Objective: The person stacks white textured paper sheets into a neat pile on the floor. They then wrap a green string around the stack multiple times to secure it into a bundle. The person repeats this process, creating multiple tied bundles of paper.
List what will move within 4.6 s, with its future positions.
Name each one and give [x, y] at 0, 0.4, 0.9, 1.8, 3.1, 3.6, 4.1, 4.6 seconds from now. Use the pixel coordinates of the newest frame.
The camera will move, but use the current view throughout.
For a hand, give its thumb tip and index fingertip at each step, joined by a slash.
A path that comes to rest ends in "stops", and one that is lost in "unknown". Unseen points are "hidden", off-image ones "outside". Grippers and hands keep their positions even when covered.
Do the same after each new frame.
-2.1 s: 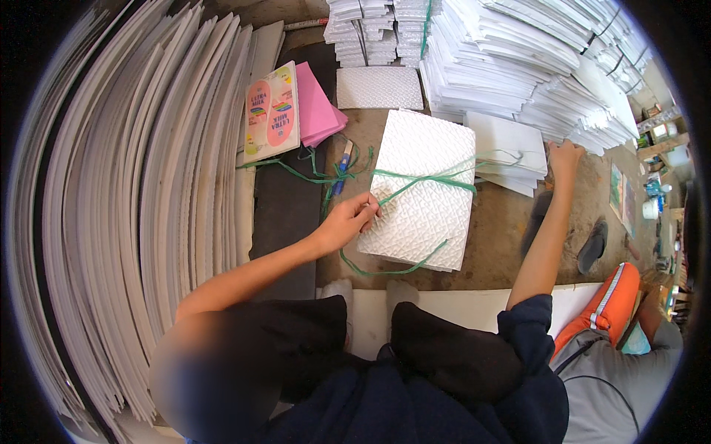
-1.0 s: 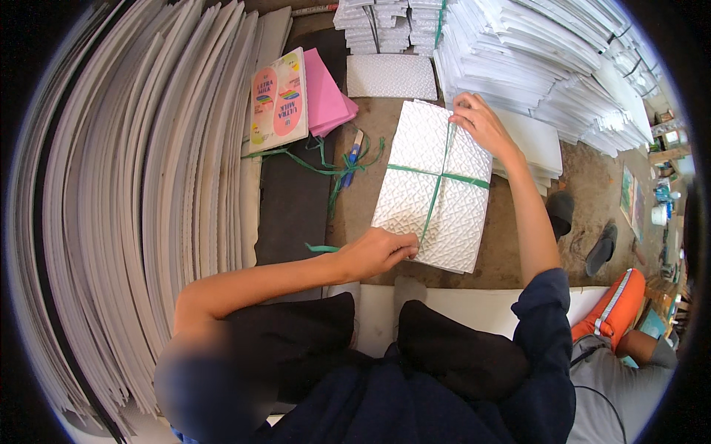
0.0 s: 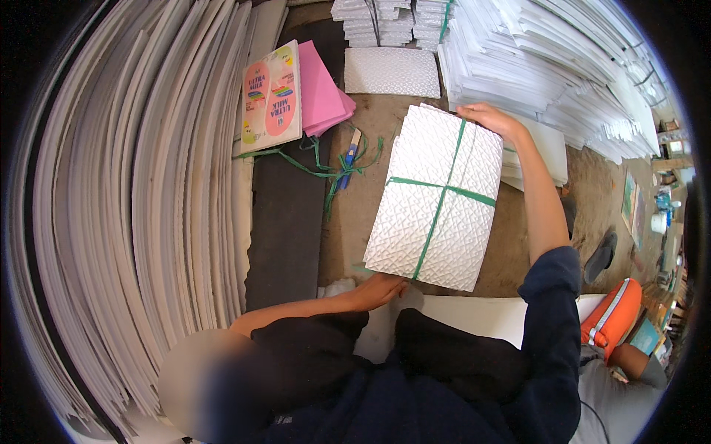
stack of white textured sheets: [435, 196] [436, 202] [434, 198] [432, 203] [396, 184] [401, 186] stops
green string: [446, 188] [447, 194] [446, 187] [448, 197] [417, 183] stops
left hand: [403, 288]/[401, 289] [398, 290]/[401, 285] [387, 271]/[395, 272] [386, 255]/[396, 254] [321, 183]/[341, 177] [303, 178]/[316, 165] [330, 181]/[321, 163] [324, 190]/[317, 175]
right hand: [457, 113]/[455, 119] [461, 127]/[451, 125] unknown

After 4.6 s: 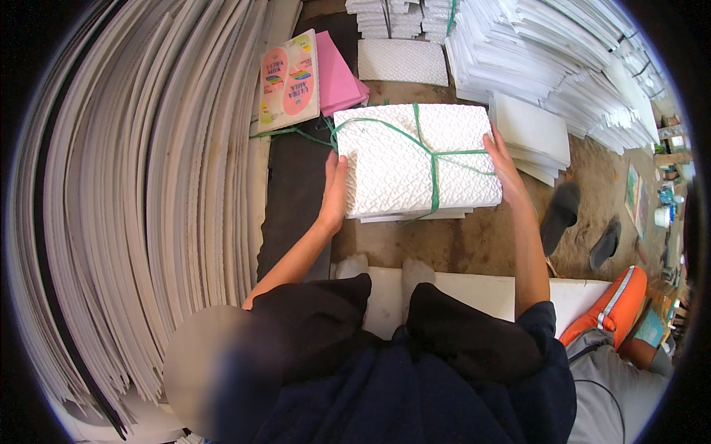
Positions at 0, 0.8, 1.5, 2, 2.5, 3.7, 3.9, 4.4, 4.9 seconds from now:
stack of white textured sheets: [418, 162] [415, 162] [415, 162] [415, 162] [415, 162] [414, 182] [414, 186] [417, 180] [422, 144]
green string: [432, 154] [424, 153] [413, 155] [417, 151] [418, 154] [418, 178] [418, 183] [422, 175] [423, 131]
left hand: [342, 159]/[334, 149] [397, 144]/[378, 149] [374, 153]/[367, 159] [390, 158]/[371, 158] [380, 173]/[364, 170] [335, 195]/[345, 199] [342, 203]/[353, 204] [342, 193]/[358, 189] [345, 140]/[355, 148]
right hand: [490, 134]/[490, 124] [454, 154]/[455, 152] [499, 153]/[496, 157] [486, 127]/[492, 148] [497, 142]/[503, 161] [485, 177]/[473, 178] [483, 180]/[470, 180] [487, 185]/[471, 184] [485, 161]/[475, 167]

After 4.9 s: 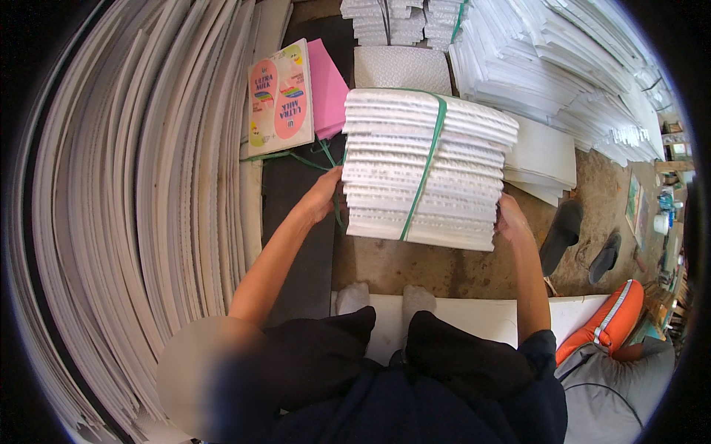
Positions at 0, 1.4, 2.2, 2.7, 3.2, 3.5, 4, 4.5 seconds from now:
stack of white textured sheets: [425, 169] [419, 177] [421, 162] [422, 193] [430, 196] [426, 192] [431, 225] [425, 217]
green string: [429, 161] [376, 246] stops
left hand: [343, 166]/[354, 172] [330, 146]/[326, 138] [371, 113]/[359, 108] [357, 195]/[340, 156] [363, 200]/[349, 157] [348, 198]/[335, 153] [346, 200]/[337, 168] [346, 204]/[333, 175]
right hand: [491, 187]/[480, 191] [501, 158]/[496, 159] [496, 132]/[486, 130] [513, 221]/[499, 205] [564, 231]/[552, 214] [530, 181]/[521, 173] [490, 212]/[503, 188] [495, 212]/[494, 201]

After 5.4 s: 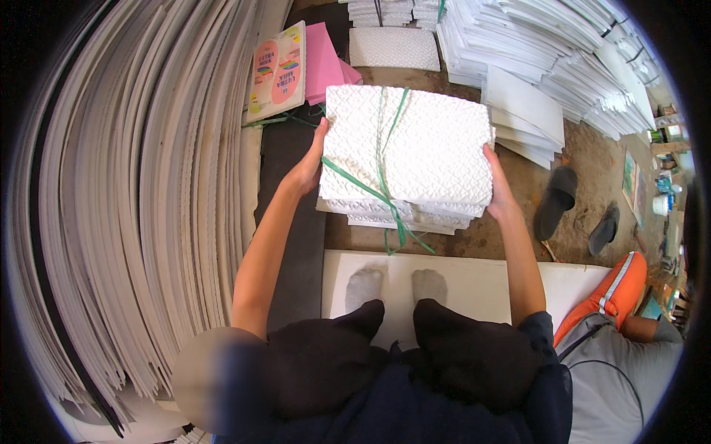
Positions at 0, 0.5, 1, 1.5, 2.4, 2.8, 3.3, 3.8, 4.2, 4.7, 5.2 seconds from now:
stack of white textured sheets: [407, 155] [402, 151] [402, 151] [402, 151] [402, 151] [402, 151] [402, 151] [402, 151] [402, 151] [402, 146] [394, 180]
stack of white textured sheets: hidden [407, 162] [409, 184] [522, 202] [506, 203] [517, 195] [508, 209] [516, 199] stops
left hand: [324, 119]/[346, 132] [344, 152]/[331, 133] [350, 184]/[332, 155] [467, 202]/[461, 121] [468, 204]/[477, 134] [489, 184]/[486, 140] [509, 173]/[485, 143] [392, 138]/[391, 127] [346, 134]/[331, 133] [352, 134]/[340, 127] [340, 187]/[334, 166]
right hand: [486, 147]/[464, 151] [472, 165]/[458, 165] [484, 164]/[456, 168] [579, 234]/[560, 220] [566, 233]/[552, 220] [567, 227]/[548, 212] [569, 231]/[552, 225] [522, 162]/[520, 153] [459, 121]/[466, 121] [459, 129]/[462, 125] [444, 210]/[460, 185]

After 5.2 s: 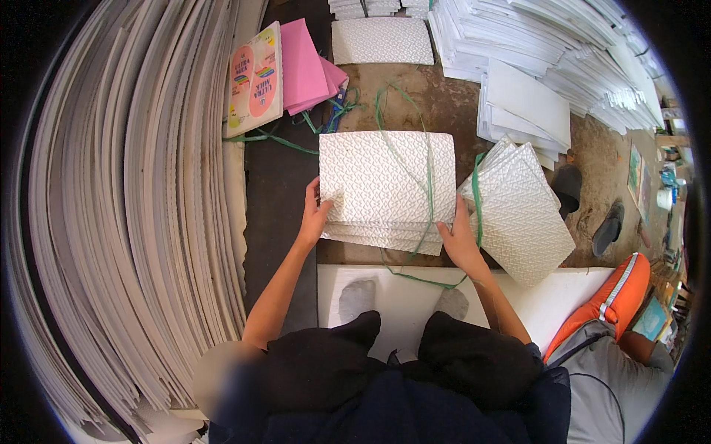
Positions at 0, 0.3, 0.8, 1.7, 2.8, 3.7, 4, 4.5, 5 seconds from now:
stack of white textured sheets: [387, 191] [387, 190] [392, 194] [384, 196] [380, 171] [381, 169] [382, 168] [385, 176] [387, 179]
left hand: [330, 201]/[322, 178] [333, 174]/[318, 167] [347, 184]/[337, 184] [333, 203]/[335, 191] [331, 215]/[332, 172] [333, 214]/[331, 176] [318, 187]/[309, 158] [327, 169]/[324, 168] [322, 158]/[312, 157]
right hand: [441, 223]/[459, 195] [436, 177]/[459, 157] [442, 166]/[457, 170] [432, 165]/[451, 159] [444, 202]/[442, 142] [451, 199]/[447, 137] [450, 188]/[442, 144] [426, 152]/[429, 145] [464, 155]/[473, 140]

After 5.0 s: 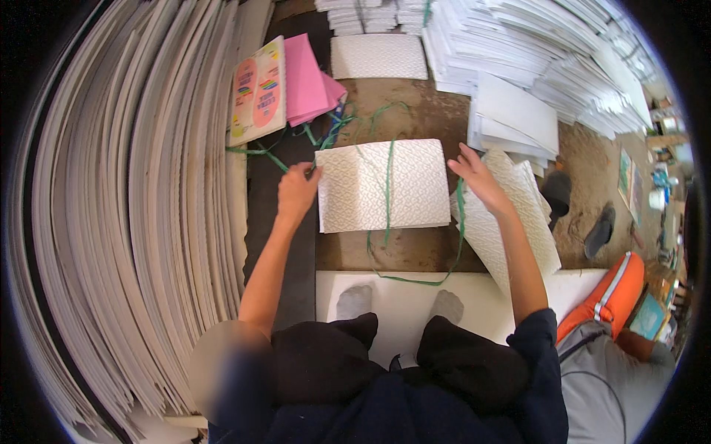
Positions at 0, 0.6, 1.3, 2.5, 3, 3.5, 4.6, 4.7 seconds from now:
stack of white textured sheets: [509, 220] [509, 220] [497, 220] [447, 129] [391, 168] [384, 177] [391, 187] [391, 188]
left hand: [319, 168]/[310, 168] [473, 162]/[466, 156] [466, 154]/[474, 171] [344, 80]/[384, 100] [305, 150]/[335, 153] [293, 162]/[323, 161] [309, 119]/[328, 120] [317, 119]/[332, 115]
right hand: [453, 163]/[462, 149] [549, 294]/[541, 286] [548, 249]/[531, 237] [568, 145]/[536, 130] [481, 150]/[455, 147] [478, 156]/[453, 156] [458, 174]/[470, 148] [457, 174]/[469, 148]

